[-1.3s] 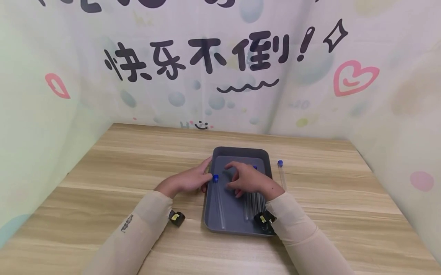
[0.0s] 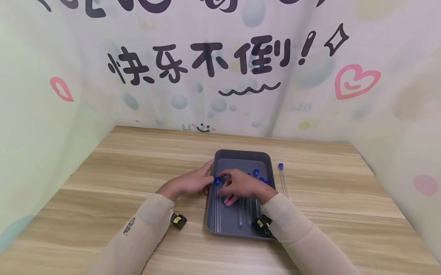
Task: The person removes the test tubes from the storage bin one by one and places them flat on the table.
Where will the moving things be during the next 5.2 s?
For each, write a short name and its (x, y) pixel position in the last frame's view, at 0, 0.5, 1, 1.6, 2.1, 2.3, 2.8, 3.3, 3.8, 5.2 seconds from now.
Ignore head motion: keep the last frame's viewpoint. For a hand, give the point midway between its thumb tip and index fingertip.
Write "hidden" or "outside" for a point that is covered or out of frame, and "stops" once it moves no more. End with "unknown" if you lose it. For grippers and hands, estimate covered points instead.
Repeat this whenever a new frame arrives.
clear test tube with blue cap: (218, 205) (219, 204) (220, 203) (224, 198) (230, 191) (234, 186) (258, 180) (280, 177) (289, 178) (293, 184)
right hand: (216, 185) (217, 184) (218, 183) (219, 176) (224, 169) (229, 163) (252, 156) (274, 155) (284, 157) (289, 167)

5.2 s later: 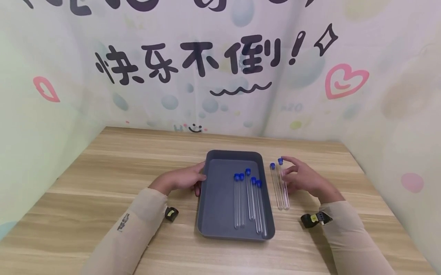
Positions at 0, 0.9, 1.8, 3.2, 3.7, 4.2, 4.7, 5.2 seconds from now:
right hand: (281, 167) (279, 170) (280, 167) (264, 160) (253, 156) (236, 158) (231, 161) (232, 166)

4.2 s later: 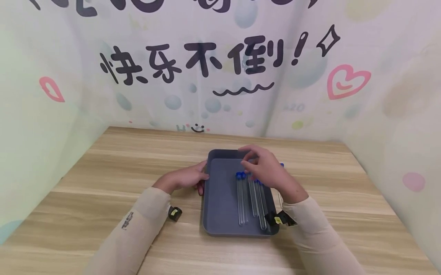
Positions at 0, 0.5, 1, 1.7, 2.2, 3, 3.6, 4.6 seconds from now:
clear test tube with blue cap: (240, 199) (240, 199) (240, 199) (237, 199) (234, 200) (229, 200) (230, 200) (231, 197)
right hand: (239, 157) (235, 160) (235, 166) (232, 171) (226, 175) (221, 179) (222, 179) (225, 176)

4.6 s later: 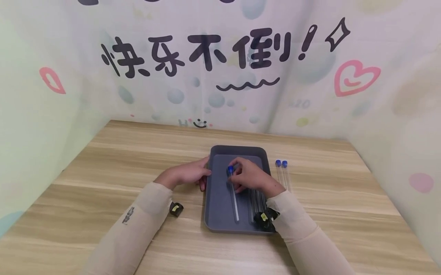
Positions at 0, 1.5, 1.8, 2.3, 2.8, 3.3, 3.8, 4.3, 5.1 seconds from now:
clear test tube with blue cap: (234, 195) (259, 178) (269, 173) (287, 176) (296, 178) (300, 180) (300, 183) (297, 185) (295, 185)
right hand: (227, 173) (253, 148) (262, 146) (281, 151) (289, 153) (292, 157) (291, 162) (289, 165) (288, 165)

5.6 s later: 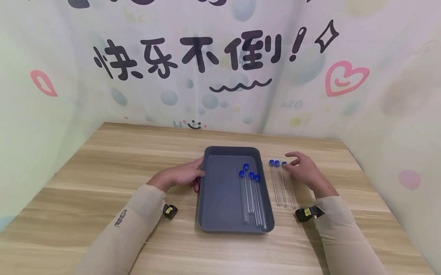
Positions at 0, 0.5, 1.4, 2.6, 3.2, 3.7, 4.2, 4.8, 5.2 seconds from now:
clear test tube with blue cap: (244, 198) (244, 198) (244, 198) (238, 197) (234, 198) (231, 198) (230, 198) stops
right hand: (282, 159) (276, 155) (250, 153) (231, 166) (226, 168) (223, 173) (223, 176) (223, 179) (225, 180)

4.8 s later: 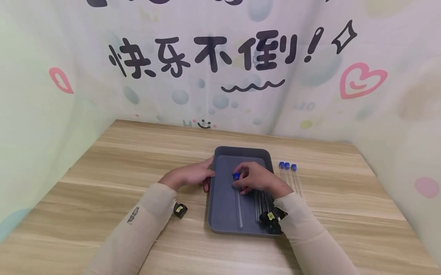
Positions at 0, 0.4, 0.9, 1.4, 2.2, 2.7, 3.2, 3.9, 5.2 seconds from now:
clear test tube with blue cap: (238, 201) (239, 202) (239, 202) (243, 196) (262, 181) (283, 180) (295, 182) (307, 184) (304, 188)
right hand: (233, 180) (235, 180) (234, 179) (237, 171) (258, 154) (278, 156) (292, 159) (304, 159) (298, 168)

